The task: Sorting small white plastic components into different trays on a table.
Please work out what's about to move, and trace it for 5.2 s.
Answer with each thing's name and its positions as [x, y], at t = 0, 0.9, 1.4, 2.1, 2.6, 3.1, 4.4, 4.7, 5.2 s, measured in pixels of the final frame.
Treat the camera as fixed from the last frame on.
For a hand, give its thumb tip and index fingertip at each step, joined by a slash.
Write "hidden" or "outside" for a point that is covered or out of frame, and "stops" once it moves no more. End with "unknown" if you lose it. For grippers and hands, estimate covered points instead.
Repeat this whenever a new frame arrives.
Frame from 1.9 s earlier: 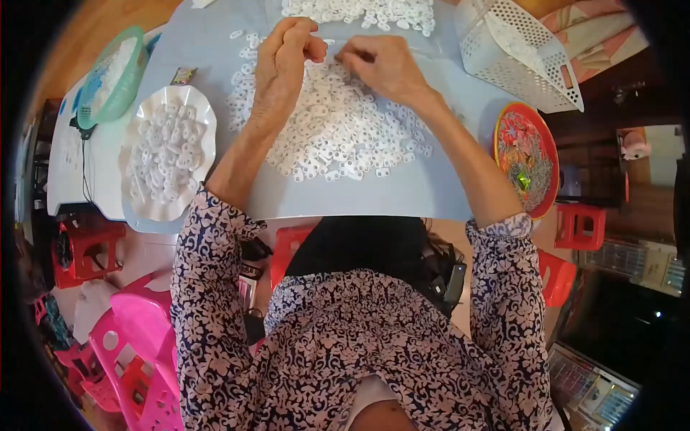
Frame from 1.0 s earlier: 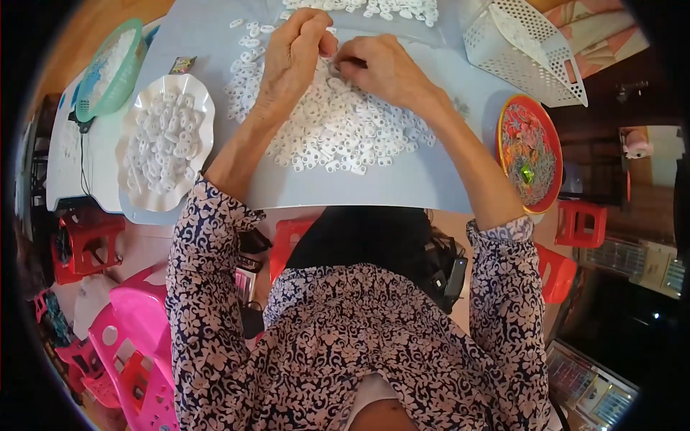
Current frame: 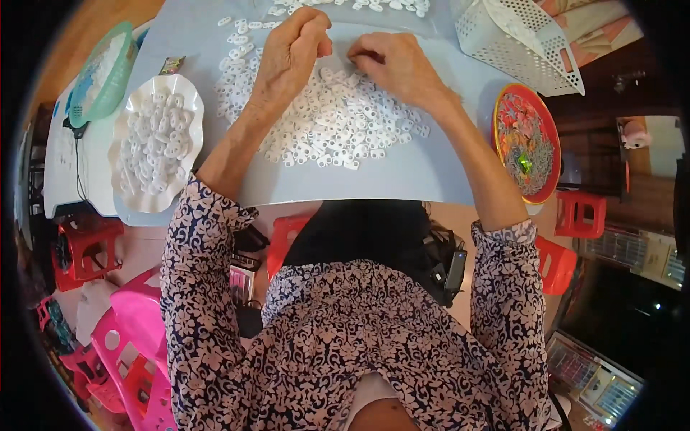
small white plastic piece: hidden hidden hidden [349, 43] [340, 39] [345, 47] [363, 61] stops
left hand: [321, 19]/[327, 28] [324, 24]/[331, 33] [333, 33]/[340, 42] [345, 50]/[352, 53] [337, 45]/[341, 48] [342, 51]/[341, 53] [355, 58]/[355, 69] stops
right hand: [355, 60]/[349, 54] [373, 66]/[375, 61] [372, 63]/[368, 56] [363, 47]/[359, 47] [414, 48]/[411, 47] [443, 82]/[442, 79] [374, 57]/[366, 53] [374, 56]/[368, 46] [374, 58]/[368, 44]

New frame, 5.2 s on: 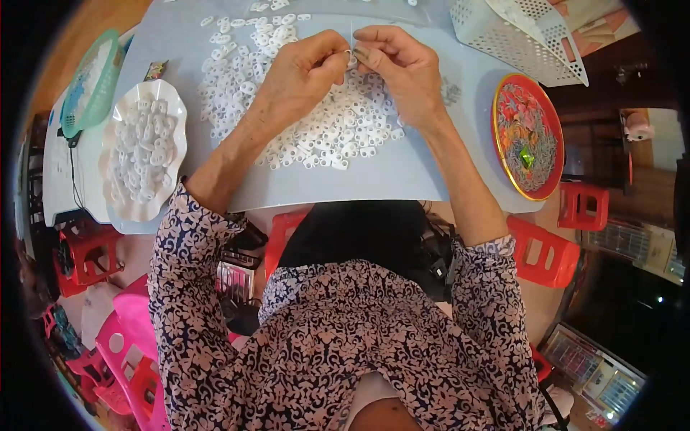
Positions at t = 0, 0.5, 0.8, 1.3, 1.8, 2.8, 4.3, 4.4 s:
small white plastic piece: [350, 57] [353, 49] [353, 54] [351, 47] [371, 39] [371, 39] [356, 51] [356, 51]
white oval plastic cover: hidden hidden hidden hidden [329, 46] [352, 38] [356, 35] [357, 35]
left hand: [343, 56]/[343, 66] [344, 59]/[345, 64] [343, 55]/[345, 62] [351, 52]/[356, 59] [322, 34]/[326, 35] [339, 34]/[351, 37] [340, 32]/[354, 44] [341, 33]/[354, 45]
right hand: [361, 51]/[355, 37] [362, 48]/[360, 57] [371, 43]/[364, 51] [360, 41]/[359, 53] [375, 37]/[369, 41] [379, 37]/[369, 37] [362, 56]/[369, 38] [362, 56]/[369, 39]

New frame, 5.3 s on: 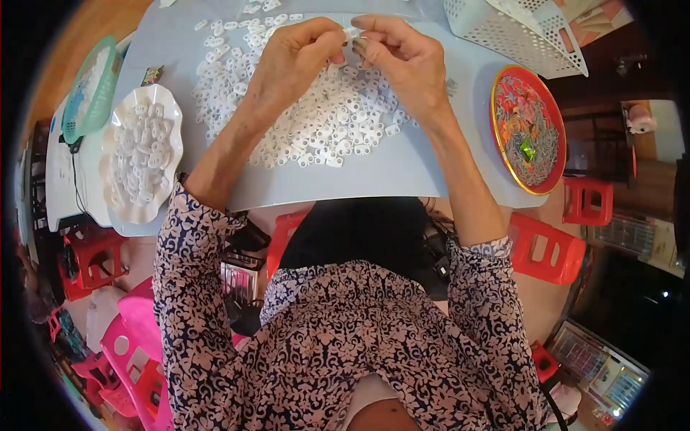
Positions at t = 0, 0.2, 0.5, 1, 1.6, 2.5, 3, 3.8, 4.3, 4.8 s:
white oval plastic cover: [350, 33] [338, 36] [337, 35] [336, 36] [351, 33] [353, 40] [355, 47] [362, 49] [350, 46] hidden
left hand: [339, 36]/[344, 48] [333, 31]/[342, 35] [325, 25]/[338, 29] [325, 26]/[335, 27] [331, 23]/[340, 25] [338, 35]/[337, 57] [341, 41]/[333, 61] [347, 45]/[340, 65] [345, 43]/[338, 62] [304, 7]/[314, 14]
right hand: [363, 46]/[360, 23] [359, 49]/[352, 32] [361, 48]/[354, 33] [357, 52]/[353, 33] [360, 44]/[360, 29] [343, 62]/[348, 31] [344, 65]/[348, 41] [347, 63]/[355, 47] [364, 49]/[354, 39] outside

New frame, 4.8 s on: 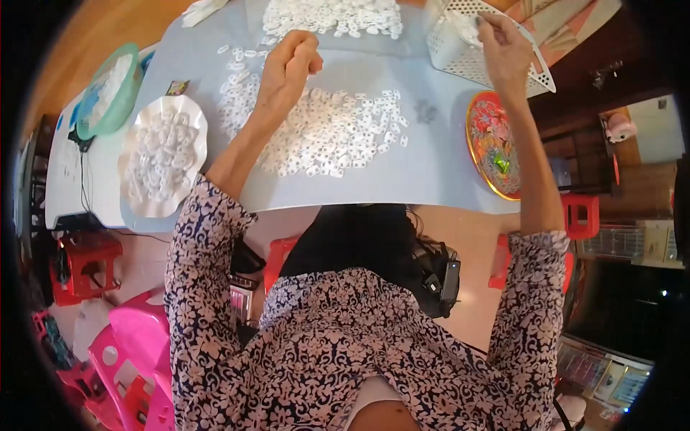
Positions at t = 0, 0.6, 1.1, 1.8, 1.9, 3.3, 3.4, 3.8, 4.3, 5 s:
left hand: [312, 48]/[319, 54] [294, 35]/[302, 42] [313, 47]/[319, 53] [313, 51]/[317, 58] [313, 51]/[317, 58] [327, 79]/[329, 83] [326, 78]/[329, 82] [328, 79]/[330, 85] [330, 81]/[331, 86] [332, 84]/[331, 90]
right hand: [472, 28]/[470, 22] [323, 92]/[318, 84] [349, 90]/[344, 86] [336, 95]/[333, 93] [335, 95]/[333, 92] [342, 72]/[338, 76] [349, 71]/[346, 74] [426, 92]/[426, 91] [424, 95]/[423, 94] [426, 96]/[425, 96]

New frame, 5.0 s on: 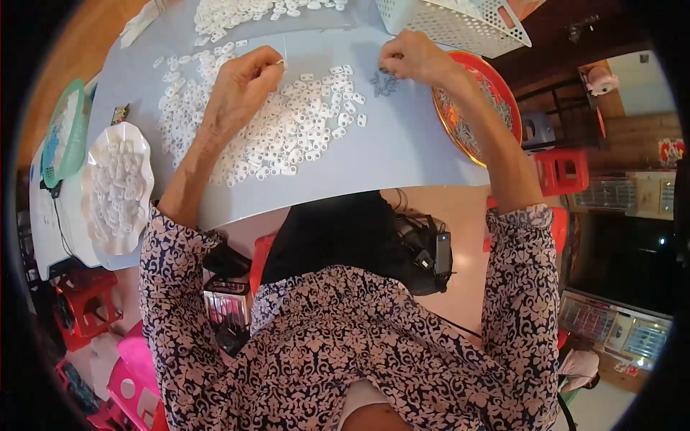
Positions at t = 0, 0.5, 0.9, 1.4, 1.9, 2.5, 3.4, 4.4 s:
right hand: [388, 64]/[387, 65] [384, 65]/[383, 63] [384, 66]/[384, 67] [385, 65]/[385, 65] [382, 62]/[383, 61] [377, 50]/[376, 49] [311, 52]/[310, 49] [295, 50]/[292, 48]

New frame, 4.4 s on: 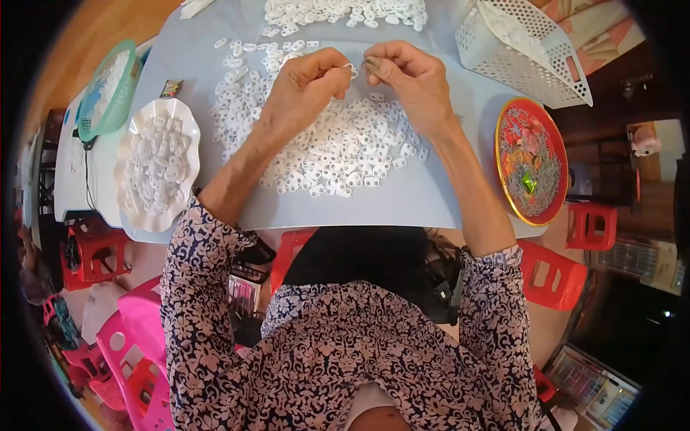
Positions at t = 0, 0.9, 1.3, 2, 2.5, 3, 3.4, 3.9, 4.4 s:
small white plastic piece: [351, 70] [356, 70] [354, 73] [356, 70] [359, 68] [361, 64] [357, 59] [362, 66] [367, 63]
left hand: [344, 71]/[345, 81] [346, 75]/[348, 87] [344, 75]/[346, 88] [349, 73]/[351, 85] [354, 73]/[356, 83] [351, 70]/[357, 78] [352, 66]/[357, 77] [319, 88]/[320, 82] [342, 90]/[342, 83]

